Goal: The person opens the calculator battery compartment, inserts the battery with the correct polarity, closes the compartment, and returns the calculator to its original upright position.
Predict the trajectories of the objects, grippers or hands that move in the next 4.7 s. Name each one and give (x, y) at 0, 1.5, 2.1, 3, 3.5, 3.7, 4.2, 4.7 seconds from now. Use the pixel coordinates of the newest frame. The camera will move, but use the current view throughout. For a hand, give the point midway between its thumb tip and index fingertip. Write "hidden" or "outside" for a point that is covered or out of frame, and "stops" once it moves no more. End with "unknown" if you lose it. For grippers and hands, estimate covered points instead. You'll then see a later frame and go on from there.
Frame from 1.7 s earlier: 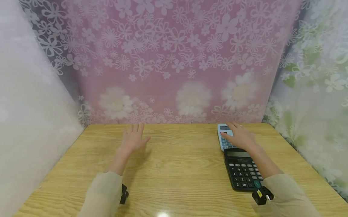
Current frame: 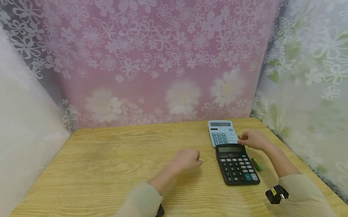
black calculator: (237, 164) (237, 164) (237, 164) (236, 165) (235, 162) (232, 159) (220, 151) (206, 145)
left hand: (202, 162) (228, 174) (232, 175) (227, 171) (226, 170) (222, 166) (207, 154) (192, 146)
right hand: (242, 143) (243, 149) (243, 149) (245, 150) (248, 149) (247, 146) (239, 140) (227, 134)

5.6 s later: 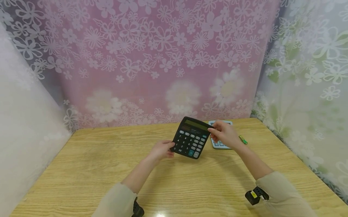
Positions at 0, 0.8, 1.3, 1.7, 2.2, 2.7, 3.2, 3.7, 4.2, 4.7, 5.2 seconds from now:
black calculator: (191, 138) (180, 141) (177, 141) (174, 143) (172, 147) (168, 150) (165, 155) (166, 158) stops
black battery cover: hidden hidden hidden hidden (177, 143) (174, 146) (172, 152) (171, 155) stops
left hand: (178, 143) (171, 144) (165, 148) (161, 148) (160, 150) (158, 152) (156, 161) (156, 164) (156, 164) (156, 163) (165, 164)
right hand: (213, 131) (203, 132) (197, 136) (195, 138) (191, 139) (186, 143) (184, 149) (183, 151) (183, 152) (183, 153) (186, 151)

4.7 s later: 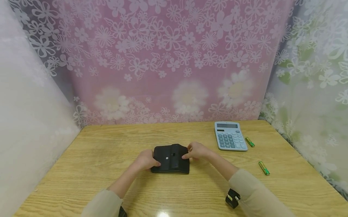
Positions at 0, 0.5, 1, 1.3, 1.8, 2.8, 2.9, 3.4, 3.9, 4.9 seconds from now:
black battery cover: (177, 156) (177, 156) (177, 156) (177, 159) (177, 160) (177, 159) (177, 160) (177, 158) (177, 155) (198, 152)
left hand: (161, 162) (170, 163) (171, 166) stops
right hand: (188, 153) (191, 151) (187, 152) (183, 154) (181, 156) (181, 156) (181, 156) (182, 154) (182, 153) (207, 154)

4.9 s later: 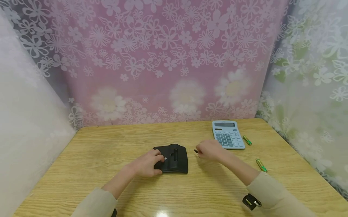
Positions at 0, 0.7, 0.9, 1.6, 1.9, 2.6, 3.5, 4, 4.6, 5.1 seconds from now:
black battery cover: (196, 151) (200, 157) (200, 158) (205, 161) stops
green and gold battery: (262, 166) (262, 166) (262, 166) (262, 166) (262, 166) (262, 166) (262, 166) (263, 167) (259, 163) (244, 155)
right hand: (205, 153) (208, 161) (208, 162) (211, 162) (221, 156) (239, 153) (258, 158) (262, 163) (257, 158) (244, 149)

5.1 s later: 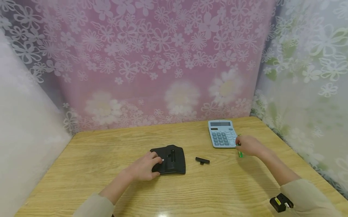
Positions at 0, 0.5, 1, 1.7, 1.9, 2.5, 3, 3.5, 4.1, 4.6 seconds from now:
green and gold battery: (240, 153) (224, 146) (209, 143) (189, 144) (184, 146) (175, 152) (174, 154) stops
right hand: (239, 147) (225, 143) (211, 140) (192, 141) (187, 142) (177, 146) (176, 149) stops

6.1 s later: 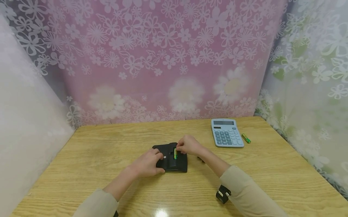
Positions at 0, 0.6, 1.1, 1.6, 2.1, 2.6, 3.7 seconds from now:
right hand: (180, 149) (179, 150) (180, 151) (180, 151) (180, 151) (181, 150) (204, 152)

